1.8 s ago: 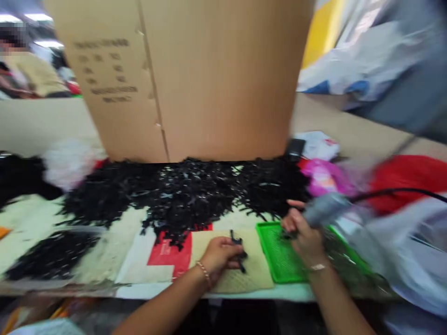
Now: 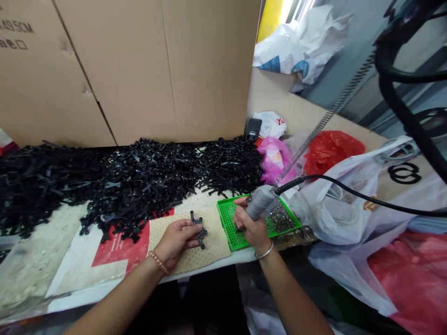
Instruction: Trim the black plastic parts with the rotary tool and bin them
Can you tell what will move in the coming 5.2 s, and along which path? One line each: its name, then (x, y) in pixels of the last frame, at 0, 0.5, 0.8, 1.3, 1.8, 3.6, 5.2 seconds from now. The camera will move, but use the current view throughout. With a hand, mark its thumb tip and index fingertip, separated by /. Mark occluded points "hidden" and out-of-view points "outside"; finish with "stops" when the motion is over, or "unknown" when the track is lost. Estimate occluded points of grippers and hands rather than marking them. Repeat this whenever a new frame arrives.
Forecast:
gray corded rotary tool: (259, 204) (258, 205) (264, 202) (262, 194) (262, 195) (232, 171) (253, 180)
right hand: (237, 208)/(237, 203) (235, 209)/(237, 209) (238, 206)/(238, 200) (232, 200)/(230, 197) (236, 213)/(239, 191) (233, 219)/(228, 220) (226, 195)/(227, 187)

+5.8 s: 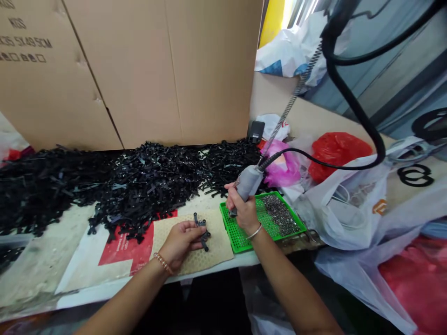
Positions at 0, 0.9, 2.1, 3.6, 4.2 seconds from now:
gray corded rotary tool: (247, 184) (243, 187) (239, 189) (225, 196) (263, 178)
right hand: (229, 189)/(226, 189) (225, 191)/(223, 193) (212, 199)/(208, 199) (196, 214)/(195, 215) (241, 182)/(241, 181)

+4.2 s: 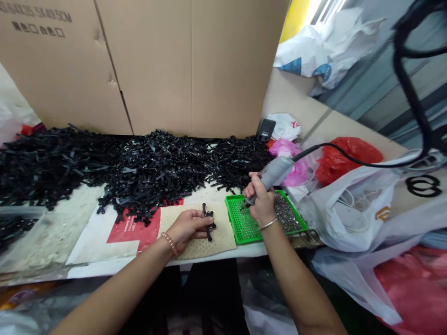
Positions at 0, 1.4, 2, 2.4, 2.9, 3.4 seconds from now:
gray corded rotary tool: (272, 175) (268, 198) (288, 185) (243, 175) (244, 178) (241, 181)
right hand: (253, 176)/(251, 175) (247, 203)/(245, 200) (257, 186)/(250, 183) (222, 181)/(218, 181) (221, 183)/(218, 183) (219, 186)/(216, 186)

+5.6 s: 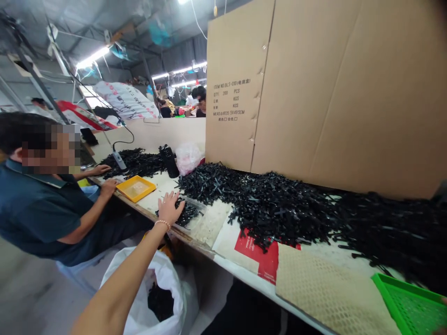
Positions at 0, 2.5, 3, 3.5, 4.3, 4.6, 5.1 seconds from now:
black plastic cross-shaped part: hidden hidden hidden hidden (258, 217) (267, 221) (308, 243)
left hand: (183, 201)/(180, 192) (279, 201)/(269, 195) unknown

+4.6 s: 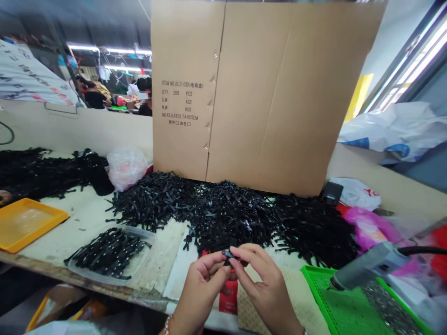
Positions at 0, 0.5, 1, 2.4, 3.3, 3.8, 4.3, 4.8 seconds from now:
black plastic cross-shaped part: (228, 257) (267, 272) (271, 275) hidden hidden (258, 258) (252, 258) (253, 270)
left hand: (236, 264)/(234, 257) (275, 280)/(259, 267) (277, 281)/(263, 270) unknown
right hand: (239, 262)/(231, 254) (279, 278)/(272, 269) (285, 285)/(278, 276) unknown

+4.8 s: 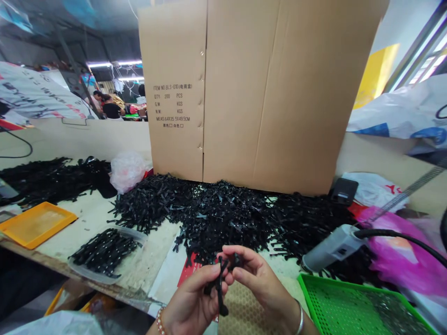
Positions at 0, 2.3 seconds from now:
black plastic cross-shaped part: (223, 277) (233, 279)
left hand: (221, 266)/(225, 266) (238, 279)/(239, 287)

